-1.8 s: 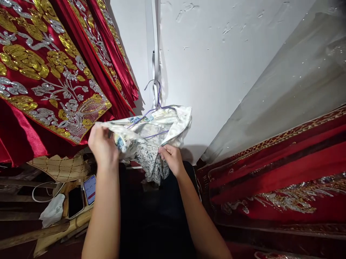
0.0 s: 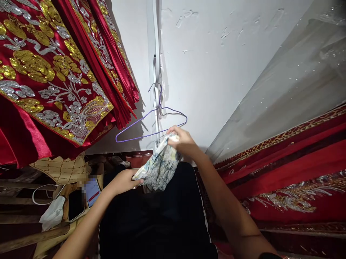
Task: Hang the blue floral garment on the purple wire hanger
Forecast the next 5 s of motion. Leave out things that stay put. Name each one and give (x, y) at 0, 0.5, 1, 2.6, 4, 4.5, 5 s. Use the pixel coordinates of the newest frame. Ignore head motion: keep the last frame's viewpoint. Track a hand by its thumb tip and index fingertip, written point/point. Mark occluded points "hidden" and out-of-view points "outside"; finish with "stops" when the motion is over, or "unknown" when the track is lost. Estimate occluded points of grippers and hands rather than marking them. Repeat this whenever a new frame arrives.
blue floral garment: (161, 165) (152, 164) (154, 163) (165, 150) (143, 162) (159, 148) (159, 148)
purple wire hanger: (154, 121) (154, 121) (162, 125) (161, 117) (133, 130) (157, 118) (155, 118)
left hand: (144, 180)/(141, 181) (116, 170)/(117, 170) (117, 134)/(121, 122) (132, 122)/(131, 123) (117, 129)/(116, 117) (156, 160)/(159, 151) (162, 175)/(166, 176)
right hand: (170, 143)/(167, 136) (170, 138)/(168, 139) (167, 143)/(170, 145) unknown

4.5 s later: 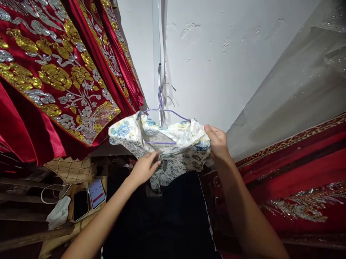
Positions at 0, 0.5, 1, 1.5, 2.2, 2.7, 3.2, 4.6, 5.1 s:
blue floral garment: (162, 151) (162, 151) (158, 147) (162, 150) (162, 147) (172, 152) (157, 165) (150, 168) (159, 165)
purple wire hanger: (162, 122) (160, 123) (160, 123) (160, 123) (160, 123) (160, 123) (160, 123) (160, 123) (169, 127)
left hand: (160, 162)/(162, 154) (166, 178)/(169, 179) (159, 157)/(150, 156) (162, 130)/(151, 129) (164, 152)/(157, 152) (142, 126)/(139, 119) (126, 145)/(129, 146) (127, 159)/(124, 162) (137, 136)/(140, 129)
right hand: (205, 126)/(199, 131) (185, 165)/(186, 164) (160, 175)/(163, 179) (166, 158)/(166, 156) (188, 120)/(187, 120) (216, 157)/(217, 163) (193, 157)/(193, 158) (173, 142)/(170, 143) (181, 154)/(175, 148)

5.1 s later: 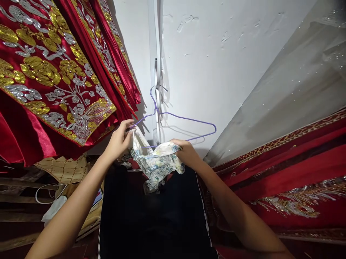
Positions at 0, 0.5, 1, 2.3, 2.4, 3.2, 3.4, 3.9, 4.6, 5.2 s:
blue floral garment: (156, 164) (166, 156) (162, 153) (145, 158) (156, 149) (152, 154) (150, 154) (149, 154) (157, 146) (156, 148)
purple wire hanger: (164, 125) (157, 122) (154, 120) (166, 129) (178, 120) (157, 120) stops
left hand: (133, 135)/(136, 127) (126, 126)/(127, 122) (125, 130)/(126, 131) (121, 136)/(128, 138) (117, 143)/(133, 148) (137, 174)/(138, 177) (140, 175)/(142, 179) (136, 177)/(138, 177) (157, 166)/(155, 161) (163, 167)/(163, 169)
right hand: (178, 152)/(172, 146) (202, 138)/(206, 141) (212, 122)/(193, 127) (181, 149)/(190, 124) (190, 142)/(202, 117) (183, 143)/(168, 139) (171, 152)/(168, 156) (159, 160)/(160, 167) (157, 162)/(155, 168) (169, 121)/(165, 126)

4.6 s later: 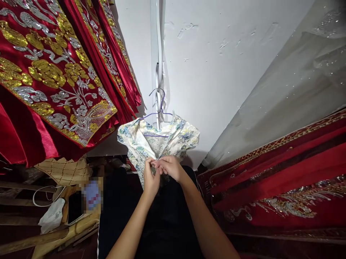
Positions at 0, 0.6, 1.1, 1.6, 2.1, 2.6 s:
blue floral garment: (158, 147) (157, 149) (159, 150) (159, 151) (169, 158) (160, 178)
left hand: (157, 167)/(156, 162) (164, 169)/(164, 170) (162, 131)/(164, 132) (120, 152)/(119, 157) (150, 154)/(152, 158) (156, 155)/(163, 151)
right hand: (157, 163)/(156, 169) (170, 123)/(167, 127) (163, 134)/(161, 140) (159, 162)/(157, 169) (172, 173)/(175, 179) (158, 158)/(151, 163)

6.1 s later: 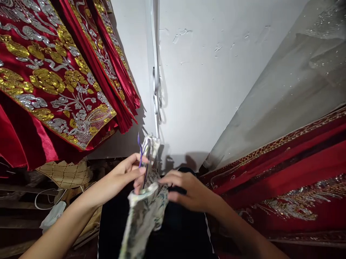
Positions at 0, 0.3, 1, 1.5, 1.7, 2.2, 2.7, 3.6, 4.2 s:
blue floral garment: (145, 203) (132, 185) (159, 151) (159, 150) (155, 148) (159, 150) (156, 152) (169, 158) (150, 177)
purple wire hanger: (143, 164) (148, 149) (157, 124) stops
right hand: (166, 197)/(159, 184) (169, 156)/(167, 152) (202, 127)/(197, 131) (176, 168)/(177, 166) (158, 175)/(158, 175) (157, 167)/(161, 172) (159, 135)/(157, 136) (213, 159)/(211, 162) (161, 160)/(155, 168)

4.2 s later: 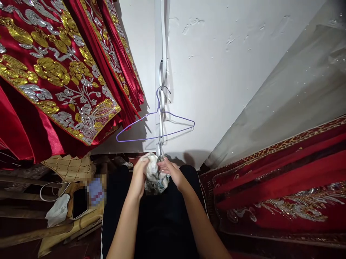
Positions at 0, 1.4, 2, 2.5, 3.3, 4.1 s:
blue floral garment: (155, 174) (157, 158) (165, 156) (167, 153) (166, 151) (139, 176)
purple wire hanger: (158, 124) (158, 124) (163, 122) (161, 121) (158, 119) (130, 158)
left hand: (149, 161)/(152, 158) (131, 146)/(127, 148) (130, 136)/(136, 126) (126, 125)/(127, 120) (130, 127)/(131, 131) (136, 163)/(141, 162)
right hand: (165, 158)/(159, 165) (183, 143)/(180, 143) (198, 140)/(211, 119) (193, 145)/(195, 148) (206, 129)/(192, 128) (167, 159)/(165, 137)

